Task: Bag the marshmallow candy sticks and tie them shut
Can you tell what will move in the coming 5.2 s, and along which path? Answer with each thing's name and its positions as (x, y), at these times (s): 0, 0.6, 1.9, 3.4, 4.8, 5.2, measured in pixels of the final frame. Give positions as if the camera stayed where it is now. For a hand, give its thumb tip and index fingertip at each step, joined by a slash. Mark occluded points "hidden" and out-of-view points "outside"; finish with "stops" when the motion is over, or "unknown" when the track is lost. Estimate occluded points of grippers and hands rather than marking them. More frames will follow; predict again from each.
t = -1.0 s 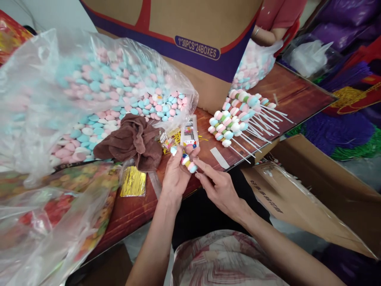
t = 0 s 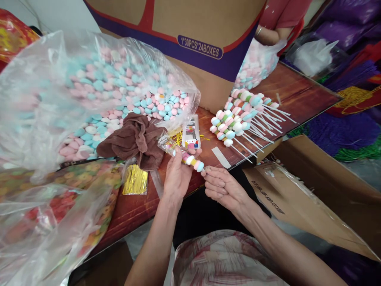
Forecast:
marshmallow candy stick: (192, 160) (189, 158) (187, 156) (189, 153) (187, 150) (193, 148)
clear printed candy bag: (175, 149) (176, 147) (176, 147) (182, 148) (183, 144) (191, 145)
left hand: (179, 144)/(187, 149) (196, 151)/(200, 153) (185, 145)/(197, 151) (180, 150)/(185, 154) (188, 153)/(186, 155) (199, 162)/(199, 166)
right hand: (204, 169)/(205, 176) (203, 169)/(199, 175) (199, 167)/(195, 172) (201, 166)/(198, 171) (198, 167)/(195, 170) (204, 162)/(203, 171)

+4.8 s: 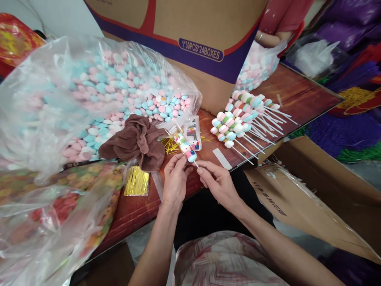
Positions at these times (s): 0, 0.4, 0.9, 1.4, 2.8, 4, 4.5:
marshmallow candy stick: (188, 151) (195, 150) (185, 149) (174, 153) (149, 154) (156, 155) (154, 155)
clear printed candy bag: (185, 145) (192, 146) (181, 145) (169, 149) (148, 151) (155, 152) (153, 152)
left hand: (189, 155)/(188, 156) (200, 163)/(201, 167) (195, 154)/(198, 152) (191, 164)/(194, 158) (154, 167)/(154, 173) (162, 168)/(153, 168) (161, 169)/(153, 169)
right hand: (200, 169)/(196, 171) (205, 164)/(204, 172) (200, 172)/(203, 185) (190, 160)/(193, 174) (187, 152)/(185, 154) (190, 190)/(191, 195) (182, 197)/(181, 193)

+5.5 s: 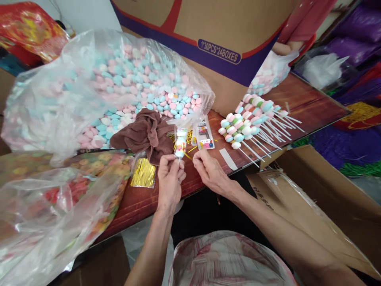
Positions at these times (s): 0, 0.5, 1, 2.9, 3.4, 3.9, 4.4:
marshmallow candy stick: (180, 145) (190, 145) (197, 149) (275, 171) (312, 166) hidden hidden
clear printed candy bag: (181, 142) (191, 143) (198, 145) (276, 168) (311, 162) hidden hidden
gold twist tie: (189, 157) (188, 158) (192, 165) (271, 180) (317, 188) hidden hidden
brown cloth: (145, 135) (145, 135) (145, 135) (145, 135) (145, 135) (147, 138) (165, 162)
left hand: (182, 158)/(175, 160) (190, 157)/(185, 163) (194, 164)/(190, 166) (273, 174)/(267, 184) (224, 159)/(224, 149) (127, 118)/(131, 130) (151, 142)/(163, 147)
right hand: (197, 159)/(195, 162) (193, 158)/(192, 161) (197, 165)/(201, 165) (286, 179)/(277, 183) (304, 191)/(297, 190) (216, 162)/(203, 154) (160, 152)/(159, 151)

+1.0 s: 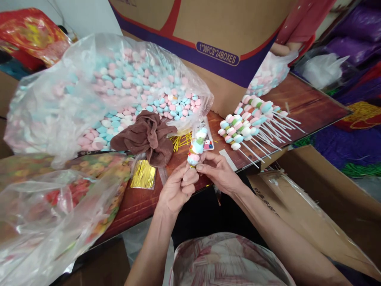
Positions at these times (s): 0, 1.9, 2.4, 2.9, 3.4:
marshmallow candy stick: (196, 151) (274, 172) (312, 167) hidden hidden
clear printed candy bag: (197, 146) (275, 169) (311, 163) hidden hidden
gold twist tie: (192, 167) (271, 181) (317, 189) hidden hidden
brown cloth: (146, 137) (146, 137) (146, 137) (147, 140) (164, 163)
left hand: (193, 165)/(189, 167) (273, 175)/(267, 185) (223, 160)/(223, 150) (126, 121)/(130, 132) (150, 145)/(162, 149)
right hand: (196, 166)/(201, 167) (285, 181)/(276, 184) (304, 192)/(297, 191) (214, 164)/(202, 156) (159, 154)/(158, 153)

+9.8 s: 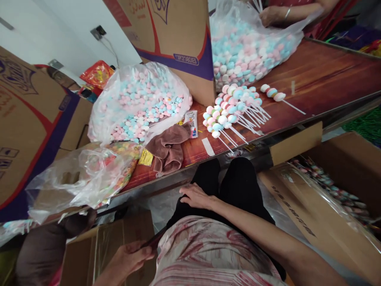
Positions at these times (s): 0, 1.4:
left hand: (148, 242)/(151, 243) (170, 169)/(192, 180)
right hand: (182, 200)/(180, 195) (179, 165)/(177, 160)

